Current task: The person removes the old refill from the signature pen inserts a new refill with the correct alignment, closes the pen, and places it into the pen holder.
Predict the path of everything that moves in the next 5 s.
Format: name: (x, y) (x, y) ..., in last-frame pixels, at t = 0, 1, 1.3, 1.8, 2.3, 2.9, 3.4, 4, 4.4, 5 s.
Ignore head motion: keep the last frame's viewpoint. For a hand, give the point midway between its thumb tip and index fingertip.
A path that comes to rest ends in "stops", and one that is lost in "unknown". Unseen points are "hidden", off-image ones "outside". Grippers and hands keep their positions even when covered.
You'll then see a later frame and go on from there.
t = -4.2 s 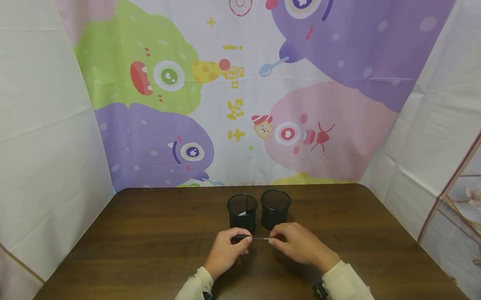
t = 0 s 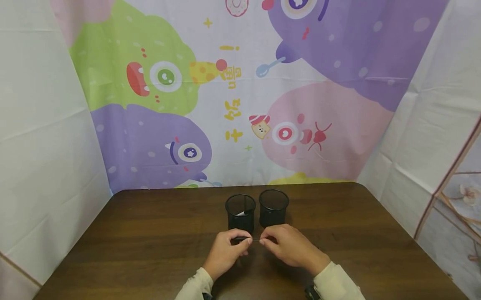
thin clear pen refill: (256, 240) (258, 237) (258, 237) (259, 237) (262, 237) (267, 237) (275, 240) (280, 245) stops
right hand: (258, 237) (262, 235) (262, 234) (263, 235) (267, 235) (273, 236) (278, 237) (282, 241) (283, 245) (276, 225)

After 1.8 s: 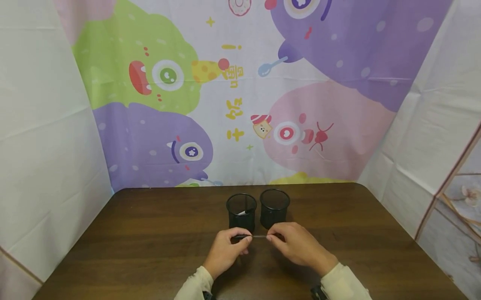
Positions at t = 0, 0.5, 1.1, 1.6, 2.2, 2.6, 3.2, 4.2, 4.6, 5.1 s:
thin clear pen refill: (260, 237) (263, 237) (268, 237) (276, 239) (280, 244) stops
right hand: (264, 234) (268, 235) (274, 236) (278, 237) (282, 241) (284, 245) (277, 225) (267, 202) (264, 201) (260, 202)

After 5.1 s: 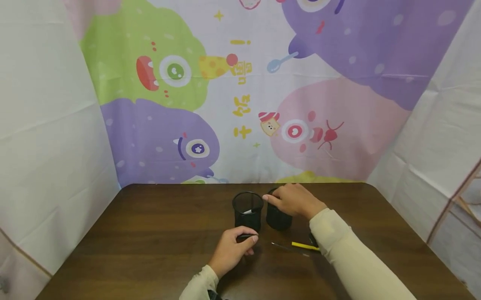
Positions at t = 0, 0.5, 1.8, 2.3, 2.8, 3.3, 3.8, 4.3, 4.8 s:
thin clear pen refill: hidden hidden hidden hidden hidden (279, 205) (281, 204) (285, 205) (288, 207)
right hand: (267, 201) (261, 200) (268, 201) (272, 201) (276, 200) (277, 201) (283, 200) (290, 198) (294, 201)

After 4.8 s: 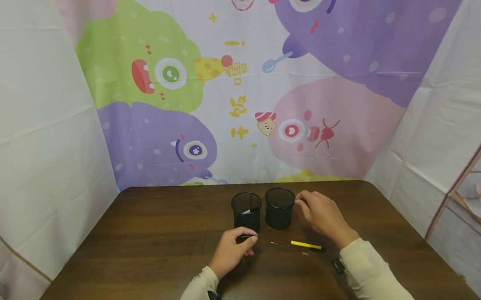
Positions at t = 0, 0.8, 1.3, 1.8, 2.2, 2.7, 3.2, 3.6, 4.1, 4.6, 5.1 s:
thin clear pen refill: (286, 207) (290, 211) (287, 219) (284, 224) (281, 228) (276, 231) (273, 232) (273, 233) (271, 233) (268, 234) (265, 237)
right hand: (291, 200) (299, 208) (294, 216) (290, 219) (287, 223) (284, 226) (281, 228) (281, 227) (278, 228) (274, 230) (269, 235)

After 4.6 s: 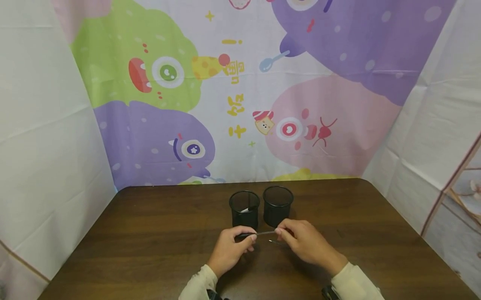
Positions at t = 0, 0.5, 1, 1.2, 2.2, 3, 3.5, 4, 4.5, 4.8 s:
right hand: (272, 229) (267, 233) (264, 234) (263, 235) (261, 237) (266, 232) (276, 229) (283, 228) (291, 231) (294, 233)

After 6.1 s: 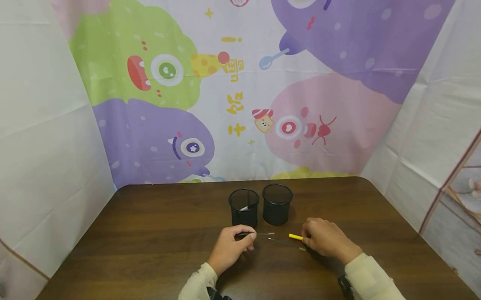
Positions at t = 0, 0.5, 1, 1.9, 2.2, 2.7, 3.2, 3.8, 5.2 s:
yellow pen barrel: (299, 238) (299, 232) (296, 229) (292, 231) (290, 232) (287, 232) (286, 232) (282, 233) (275, 230)
right hand: (298, 236) (297, 232) (292, 231) (287, 232) (285, 232) (283, 233) (280, 233) (276, 233) (268, 230)

